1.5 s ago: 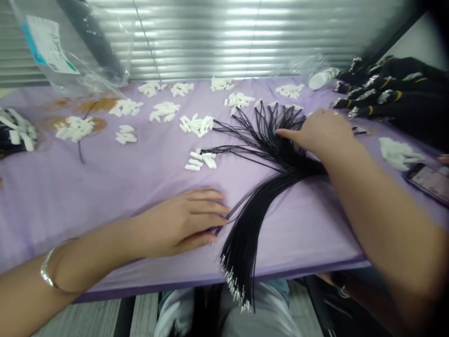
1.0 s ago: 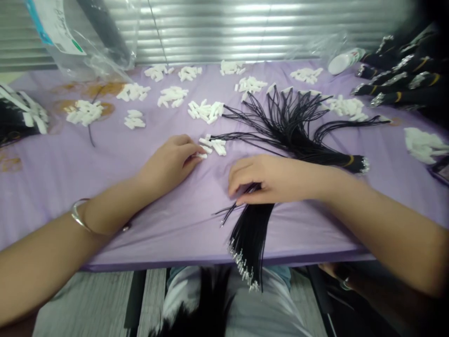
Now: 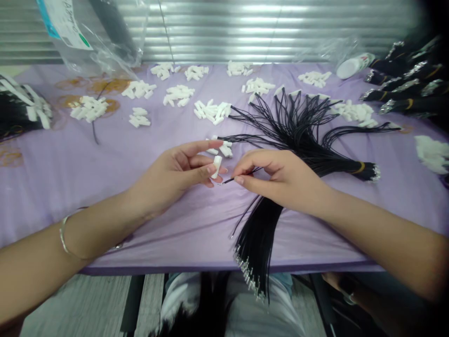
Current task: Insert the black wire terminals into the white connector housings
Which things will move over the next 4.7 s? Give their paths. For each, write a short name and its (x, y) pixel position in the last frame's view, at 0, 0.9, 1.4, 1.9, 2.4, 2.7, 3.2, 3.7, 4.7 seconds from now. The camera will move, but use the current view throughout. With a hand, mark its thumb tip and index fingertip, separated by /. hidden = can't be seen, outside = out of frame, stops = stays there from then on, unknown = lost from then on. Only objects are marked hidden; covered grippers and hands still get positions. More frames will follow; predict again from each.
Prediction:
white connector housing: (216, 167) (218, 171) (219, 175) (219, 174) (220, 177) (219, 176) (215, 168) (218, 173) (218, 172)
left hand: (222, 166)/(225, 147) (221, 174)/(222, 163) (223, 178)/(223, 167) (225, 177)/(224, 170) (226, 181)/(223, 173) (226, 178)/(223, 171) (221, 169)/(222, 164) (223, 174)/(223, 167) (225, 173)/(225, 165)
right hand: (239, 180)/(234, 181) (245, 178)/(248, 184) (243, 181)/(248, 188) (237, 183)/(237, 187) (230, 189)/(230, 189) (227, 187)/(228, 186) (243, 174)/(232, 172) (240, 182)/(240, 187) (242, 199)/(235, 191)

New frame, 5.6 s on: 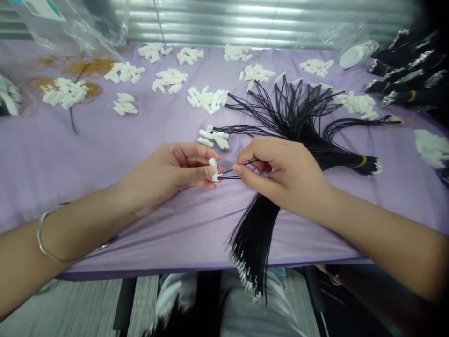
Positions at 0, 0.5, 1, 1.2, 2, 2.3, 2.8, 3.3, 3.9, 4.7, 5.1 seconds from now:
white connector housing: (214, 169) (213, 172) (214, 167) (213, 167) (218, 174) (218, 177) (219, 176) (220, 178) (220, 177) (213, 168) (216, 173)
black wire with metal terminal: (232, 178) (224, 180) (228, 175) (238, 174) (236, 184) (234, 186) (235, 186) (234, 188) (230, 187) (225, 179) (231, 184)
black wire with metal terminal: (229, 170) (235, 175) (229, 171) (238, 171) (236, 181) (234, 183) (235, 184) (234, 186) (230, 185) stops
black wire with metal terminal: hidden hidden hidden (238, 225) (231, 163) (228, 168) (235, 169) (231, 169) (228, 170) (229, 160) (232, 158)
black wire with metal terminal: hidden hidden hidden hidden hidden hidden hidden hidden hidden (234, 177) (230, 166)
left hand: (220, 172)/(220, 162) (219, 173)/(219, 166) (219, 170)/(221, 159) (220, 170)/(220, 160) (224, 176)/(228, 166) (223, 178)/(226, 168) (224, 178)/(227, 172) (223, 180)/(228, 170) (225, 180)/(229, 169) (218, 169)/(223, 161) (221, 176)/(227, 166)
right hand: (239, 170)/(240, 173) (232, 178)/(231, 182) (240, 215)/(238, 215) (239, 228)/(243, 231) (240, 165)/(241, 170) (237, 169)/(238, 174) (246, 169)/(249, 175) (242, 171)/(243, 177) (234, 174)/(234, 179) (242, 178)/(240, 177) (240, 169)/(242, 177)

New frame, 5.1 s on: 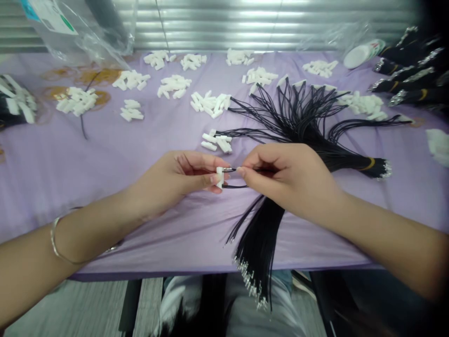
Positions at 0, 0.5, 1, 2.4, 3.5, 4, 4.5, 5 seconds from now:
white connector housing: (220, 177) (221, 178) (219, 183) (217, 174) (212, 169) (214, 169) stops
black wire with metal terminal: (235, 187) (233, 189) (230, 192) (231, 183) (226, 181) hidden hidden hidden
black wire with metal terminal: (235, 162) (239, 159) (242, 157) (239, 150) (235, 160) (237, 157) (237, 160) (233, 165)
black wire with metal terminal: (234, 169) (230, 173) (226, 175) (234, 167) (230, 162) (235, 160) (234, 162) hidden
left hand: (224, 179)/(230, 170) (223, 178)/(230, 168) (226, 181)/(229, 174) (225, 171)/(225, 160) (222, 170)/(222, 165) (222, 170)/(224, 163) (222, 171)/(222, 167) (223, 173)/(223, 170)
right hand: (244, 173)/(246, 181) (240, 177)/(241, 182) (236, 179)/(236, 184) (246, 188)/(238, 180) (243, 188)/(237, 193) (253, 182)/(251, 190) (249, 183)/(248, 191) (247, 190)/(246, 198)

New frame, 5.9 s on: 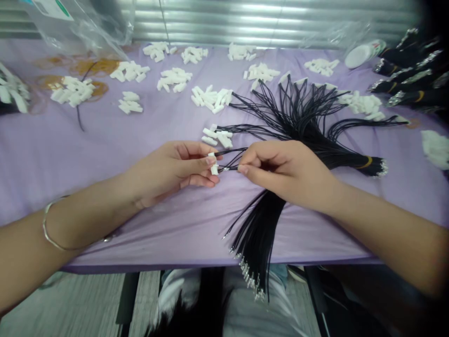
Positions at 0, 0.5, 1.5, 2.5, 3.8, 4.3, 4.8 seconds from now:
black wire with metal terminal: (235, 150) (236, 150) (238, 153) (238, 153) (242, 153) (245, 154) (245, 150)
black wire with metal terminal: (233, 168) (236, 170) (229, 175) (233, 175) (225, 175) (223, 179) (228, 170)
left hand: (219, 163)/(221, 159) (221, 164)/(220, 161) (224, 169)/(222, 166) (223, 168)/(224, 165) (225, 168)/(225, 171) (227, 172)/(227, 175) (224, 164)/(225, 162)
right hand: (244, 172)/(245, 177) (249, 176)/(251, 182) (241, 180)/(239, 185) (245, 180)/(248, 187) (235, 178)/(232, 185) (232, 182)/(232, 189) (244, 224)/(237, 218)

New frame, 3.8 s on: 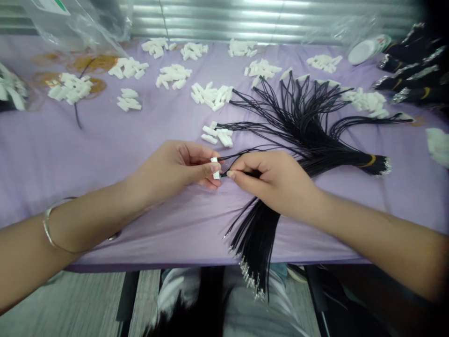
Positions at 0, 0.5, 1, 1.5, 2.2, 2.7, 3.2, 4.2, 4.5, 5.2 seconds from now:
white connector housing: (215, 168) (216, 171) (215, 162) (216, 166) (219, 172) (218, 175) (219, 177) (218, 178) (219, 178) (218, 170)
black wire with metal terminal: hidden hidden (231, 171) (235, 178) (242, 187) (242, 189) (242, 191) (240, 193) (241, 193) hidden
black wire with metal terminal: hidden hidden hidden (233, 204) (237, 166) (232, 170) (233, 170) (232, 172) (232, 170) (230, 162)
left hand: (225, 167)/(225, 170) (227, 171)/(227, 174) (223, 163)/(225, 161) (226, 166)/(225, 167) (228, 175)/(229, 176) (226, 177)/(229, 178) (228, 180)/(231, 181) (229, 180)/(230, 180) (230, 182)/(231, 182) (227, 171)/(228, 172)
right hand: (235, 177)/(232, 184) (232, 181)/(232, 188) (244, 223)/(237, 218) (241, 201)/(241, 203) (248, 169)/(248, 172) (244, 173)/(243, 173) (241, 173)/(244, 176) (242, 175)/(243, 178) (243, 174)/(245, 178) (241, 174)/(238, 169)

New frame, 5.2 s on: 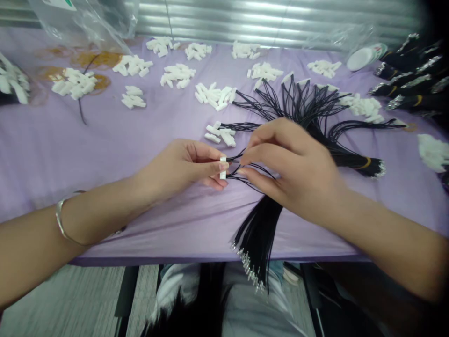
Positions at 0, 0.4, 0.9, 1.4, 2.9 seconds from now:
white connector housing: (223, 168) (220, 162) (221, 169) (220, 170) (220, 177)
black wire with metal terminal: (234, 160) (246, 157) hidden hidden hidden
black wire with metal terminal: hidden (234, 218) (239, 163) (236, 164) (230, 169)
left hand: (232, 169)/(232, 170) (229, 163)/(228, 164) (230, 171)/(232, 175) (229, 174)/(232, 175) (230, 177)/(232, 181)
right hand: (246, 172)/(242, 167) (242, 211)/(241, 216) (248, 167)/(249, 171) (248, 170)/(246, 174) (238, 170)/(234, 172)

